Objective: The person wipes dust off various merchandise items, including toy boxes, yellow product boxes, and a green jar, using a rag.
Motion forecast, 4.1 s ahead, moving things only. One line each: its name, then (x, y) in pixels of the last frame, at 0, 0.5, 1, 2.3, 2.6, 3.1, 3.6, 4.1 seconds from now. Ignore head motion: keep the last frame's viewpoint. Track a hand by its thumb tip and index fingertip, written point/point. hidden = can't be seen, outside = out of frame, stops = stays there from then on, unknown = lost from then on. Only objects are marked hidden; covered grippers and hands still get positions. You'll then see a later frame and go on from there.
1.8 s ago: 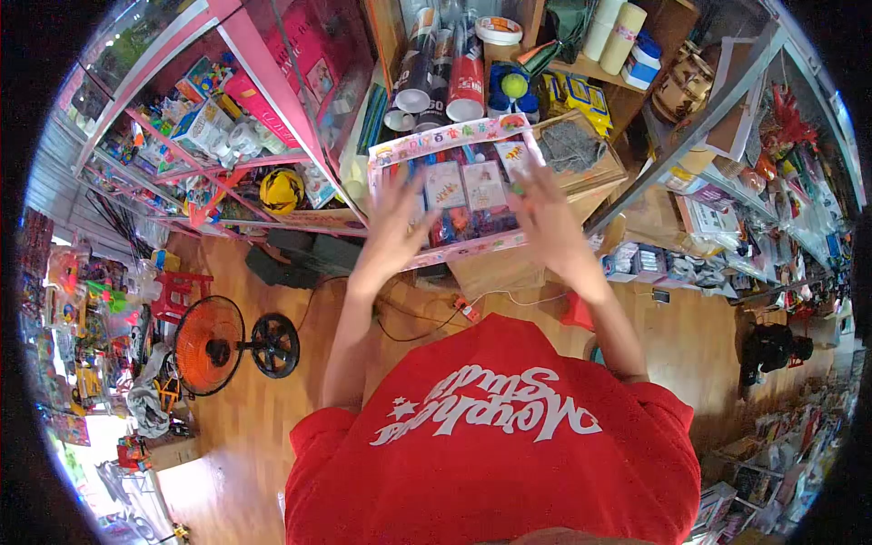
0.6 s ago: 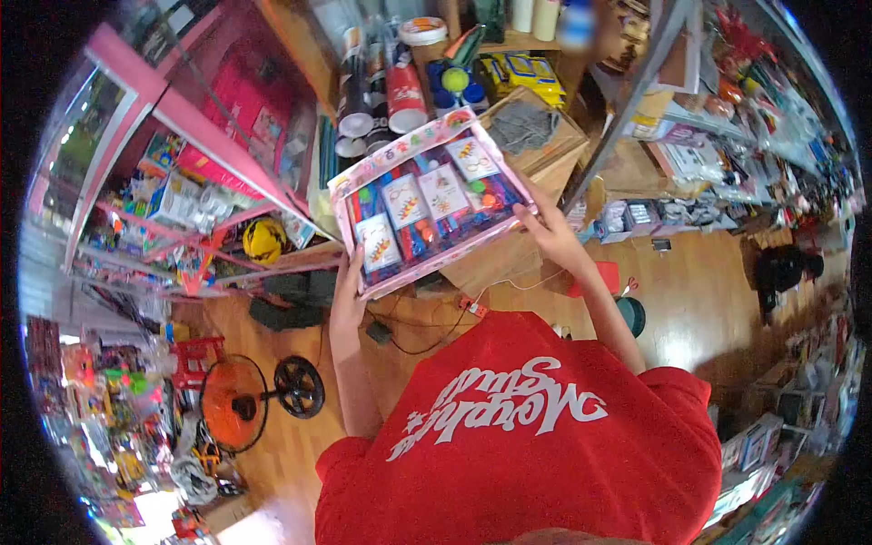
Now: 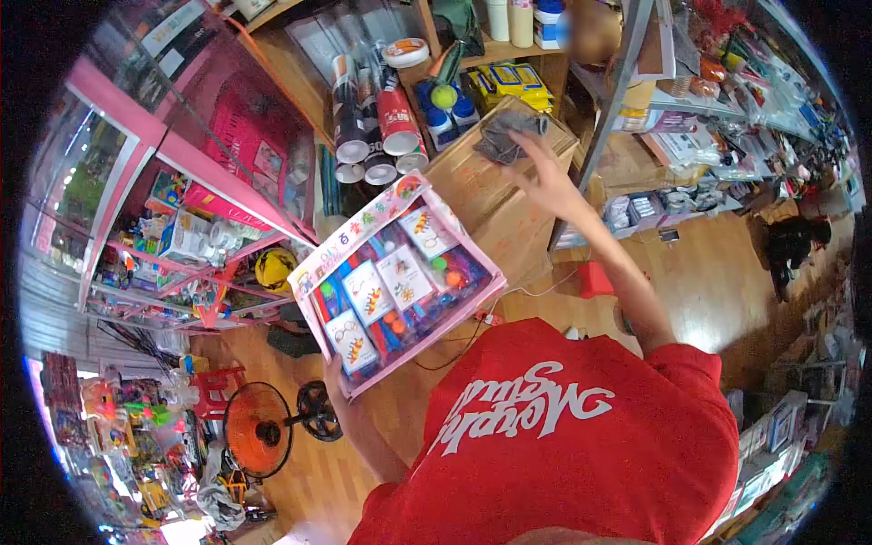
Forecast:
pink DIY craft toy box: (395, 282) (366, 299) (492, 236) (435, 198) (370, 241) (319, 261) (336, 180) (377, 109)
gray rag: (507, 136) (502, 142) (615, 280) (588, 202) (510, 167) (397, 82) (532, 177) (600, 263)
white tape rolls with orange cores: (405, 52) (405, 52) (405, 52) (405, 52) (405, 52) (405, 50) (479, 122) (578, 196)
left hand: (335, 358)/(338, 338) (318, 390)/(324, 374) (411, 293)/(402, 265) (397, 332)/(383, 310) (338, 366)/(329, 342) (285, 376)/(284, 353) (261, 281)/(274, 254) (293, 180)/(307, 170)
right hand: (506, 172)/(513, 131) (514, 147)/(508, 132) (630, 243)/(603, 232) (562, 188)/(532, 154) (466, 146)/(455, 133) (394, 61)/(393, 55) (493, 150)/(493, 137) (579, 227)/(579, 220)

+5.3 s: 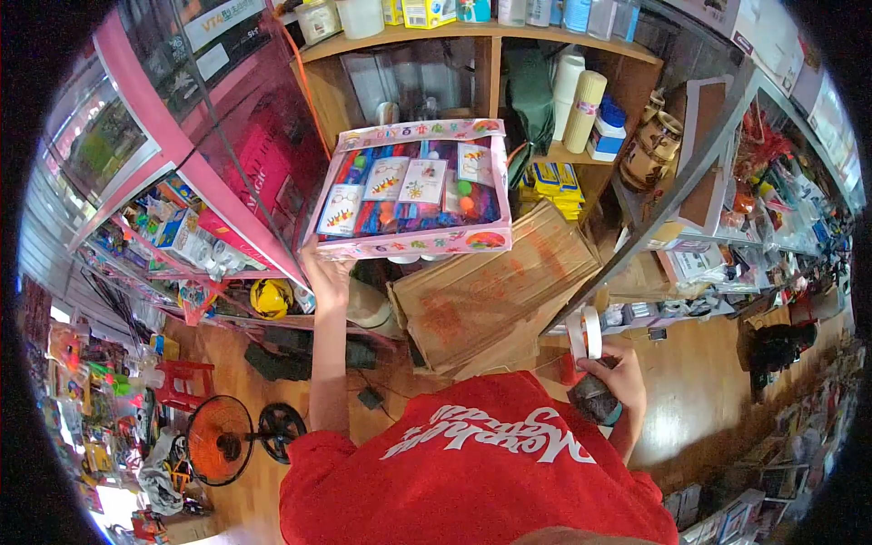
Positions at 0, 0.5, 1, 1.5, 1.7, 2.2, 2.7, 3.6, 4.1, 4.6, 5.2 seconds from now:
pink DIY craft toy box: (413, 189) (414, 207) (439, 256) (434, 262) (447, 263) (456, 218) (426, 198) (410, 140) stops
gray rag: (594, 399) (589, 388) (568, 328) (573, 311) (584, 319) (549, 299) (488, 287) (488, 271) (488, 263) (496, 302) (498, 306)
white tape rolls with orange cores: (585, 335) (577, 328) (568, 269) (574, 249) (572, 251) stops
small yellow product box: (429, 12) (429, 12) (429, 12) (429, 12) (429, 12) (429, 12) (429, 12) (429, 12) (429, 12) (429, 12) outside
left hand: (308, 241)/(325, 226) (301, 243)/(318, 230) (312, 247)/(333, 231) (308, 251)/(330, 236) (320, 236)/(348, 221) (336, 223)/(356, 208) (333, 283)/(355, 265) (354, 344)/(372, 333) (374, 348)/(386, 339) (405, 184)/(396, 156) (450, 2)/outside
right hand: (582, 364)/(583, 359) (579, 351)/(579, 344) (562, 299)/(569, 283) (558, 265)/(566, 239) (590, 247)/(556, 247) (567, 246)/(538, 246) (512, 240)/(482, 250) (462, 155)/(467, 183) (478, 218)/(491, 205) (491, 302)/(497, 288) (493, 304)/(500, 293)

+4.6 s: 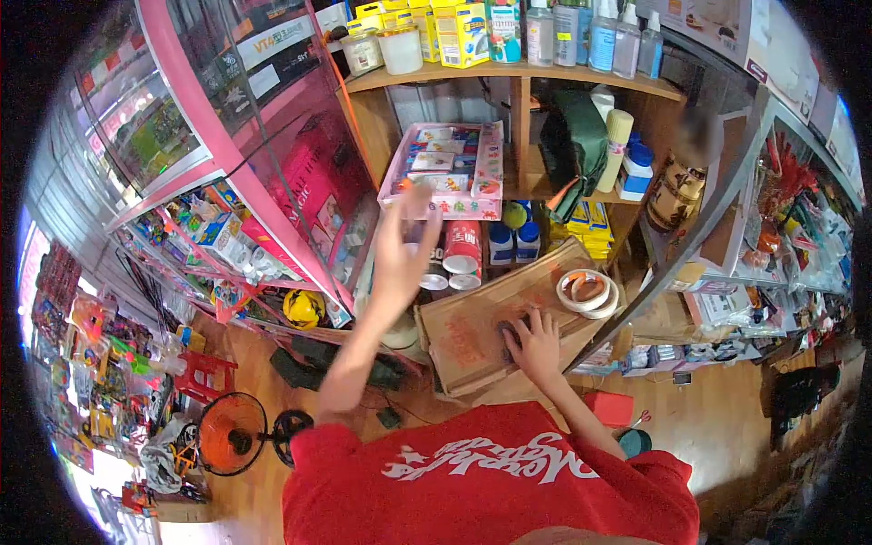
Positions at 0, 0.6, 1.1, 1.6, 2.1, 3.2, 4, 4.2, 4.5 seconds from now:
gray rag: (515, 334) (516, 338) (518, 340) (517, 330) (505, 335) (533, 318) (523, 330) (509, 330) (518, 323)
small yellow product box: (462, 34) (469, 26) (468, 63) (500, 293) (484, 307) (495, 327) (486, 318) (477, 306) (487, 316)
left hand: (433, 215)/(426, 189) (481, 42)/(441, 32) (472, 79)/(448, 79) (499, 332)/(489, 319) (488, 346)/(472, 330) (478, 345)/(473, 322) (499, 357)/(474, 333) (493, 346)/(470, 330) (508, 361)/(479, 340)
right hand: (511, 333)/(517, 320) (512, 335)/(520, 325) (514, 334)/(520, 326) (530, 327)/(529, 301) (514, 333)/(511, 307) (522, 313)/(518, 273) (518, 316)/(525, 273) (506, 332)/(508, 298) (519, 306)/(513, 278)

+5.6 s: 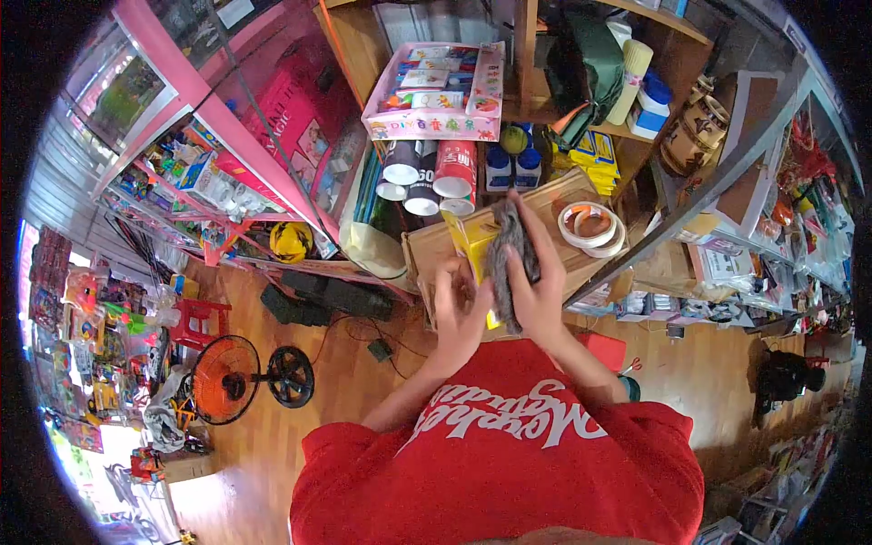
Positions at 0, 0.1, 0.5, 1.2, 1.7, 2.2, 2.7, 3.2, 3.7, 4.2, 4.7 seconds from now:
gray rag: (508, 259) (508, 257) (502, 279) (482, 281) (499, 283) (524, 245) (541, 260) (512, 242) (510, 248) (555, 247) (536, 340)
small yellow product box: (473, 256) (471, 253) (459, 274) (451, 254) (447, 247) (466, 260) (464, 240) (460, 245) (459, 257) (485, 266) (480, 256)
left hand: (488, 280)/(471, 268) (479, 275)/(455, 254) (458, 266)/(458, 253) (445, 267)/(435, 239) (457, 260)/(425, 230) (481, 273)/(418, 242) (467, 268)/(437, 218) (478, 280)/(468, 238) (486, 279)/(457, 234) (483, 293)/(465, 241) (472, 279)/(445, 235)
right hand: (508, 250)/(521, 199) (509, 241)/(519, 193) (508, 278)/(515, 228) (500, 266)/(498, 221) (513, 265)/(514, 231) (533, 247)/(520, 225) (567, 245)/(567, 218) (489, 293)/(488, 244) (496, 263)/(505, 232) (581, 244)/(587, 221) (555, 322)/(540, 310)

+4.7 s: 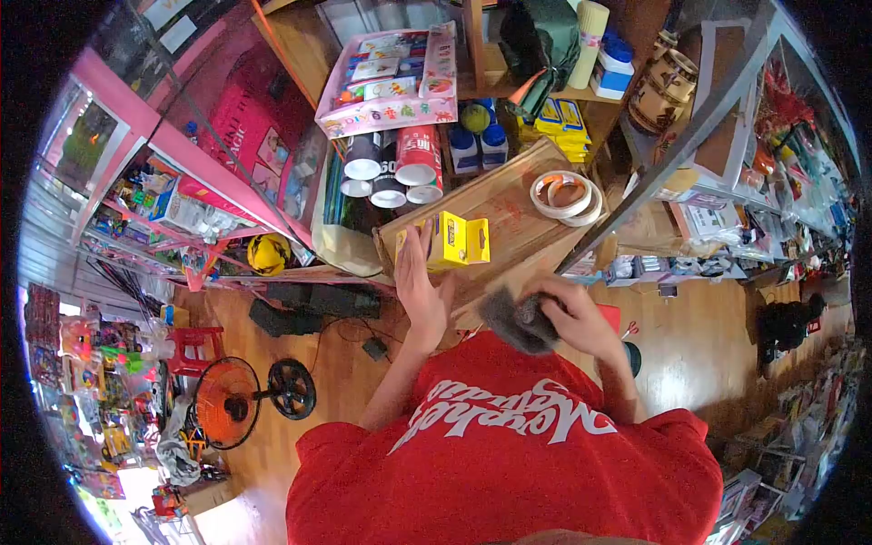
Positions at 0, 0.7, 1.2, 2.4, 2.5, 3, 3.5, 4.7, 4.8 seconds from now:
gray rag: (520, 322) (535, 337) (538, 338) (555, 321) (550, 324) (548, 319) (552, 335) (538, 323) (536, 323)
small yellow product box: (450, 241) (478, 270) (490, 266) (494, 274) (495, 276) (491, 275) (484, 264) (489, 267) (490, 268)
left hand: (446, 266)/(409, 225) (492, 293)/(464, 263) (490, 283)/(464, 251) (486, 288)/(489, 267) (489, 288)/(489, 270) (487, 287)/(481, 268) (477, 281)/(474, 252) (492, 288)/(488, 256) (503, 285)/(487, 254)
right hand: (538, 300)/(520, 289) (518, 285)/(515, 285) (520, 293)/(520, 282) (540, 268)/(546, 281) (542, 269)/(546, 281) (536, 270)/(539, 277) (531, 285)/(535, 302) (540, 268)/(532, 258) (542, 264)/(535, 253)

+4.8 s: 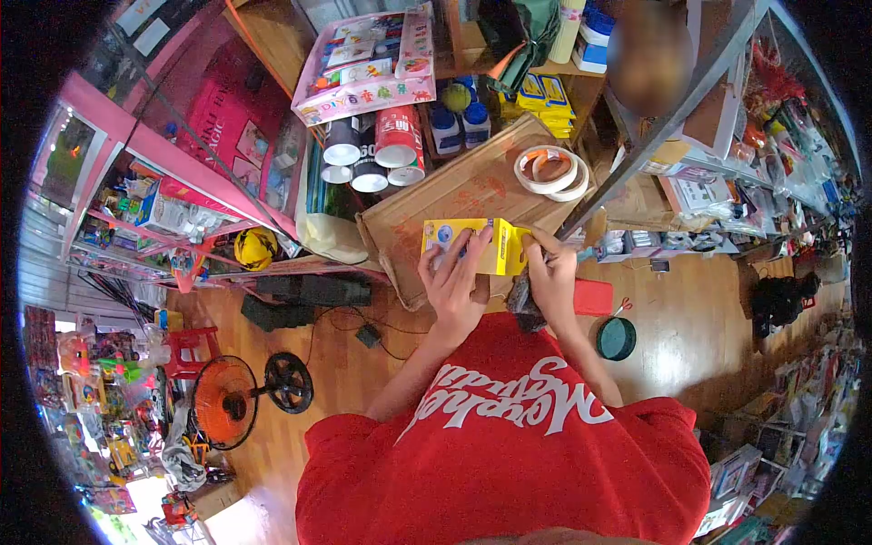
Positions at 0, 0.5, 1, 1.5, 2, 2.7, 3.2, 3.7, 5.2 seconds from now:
gray rag: (526, 301) (527, 302) (581, 235) (542, 176) (544, 183) (573, 281) (614, 298) (609, 277) (442, 258)
small yellow product box: (476, 247) (464, 239) (540, 160) (527, 117) stops
small yellow product box: hidden hidden hidden hidden hidden outside outside outside (427, 230)
left hand: (489, 263)/(471, 232) (468, 268)/(461, 228) (486, 258)/(445, 208) (437, 276)/(422, 246) (430, 271)/(420, 246) outside outside unknown
right hand: (529, 240)/(521, 230) (510, 256)/(501, 260) (591, 164)/(579, 174) (543, 115)/(535, 117) (529, 123)/(537, 122) (584, 267)/(582, 221) (639, 287)/(640, 252) (632, 267)/(629, 241) (442, 255)/(452, 200)

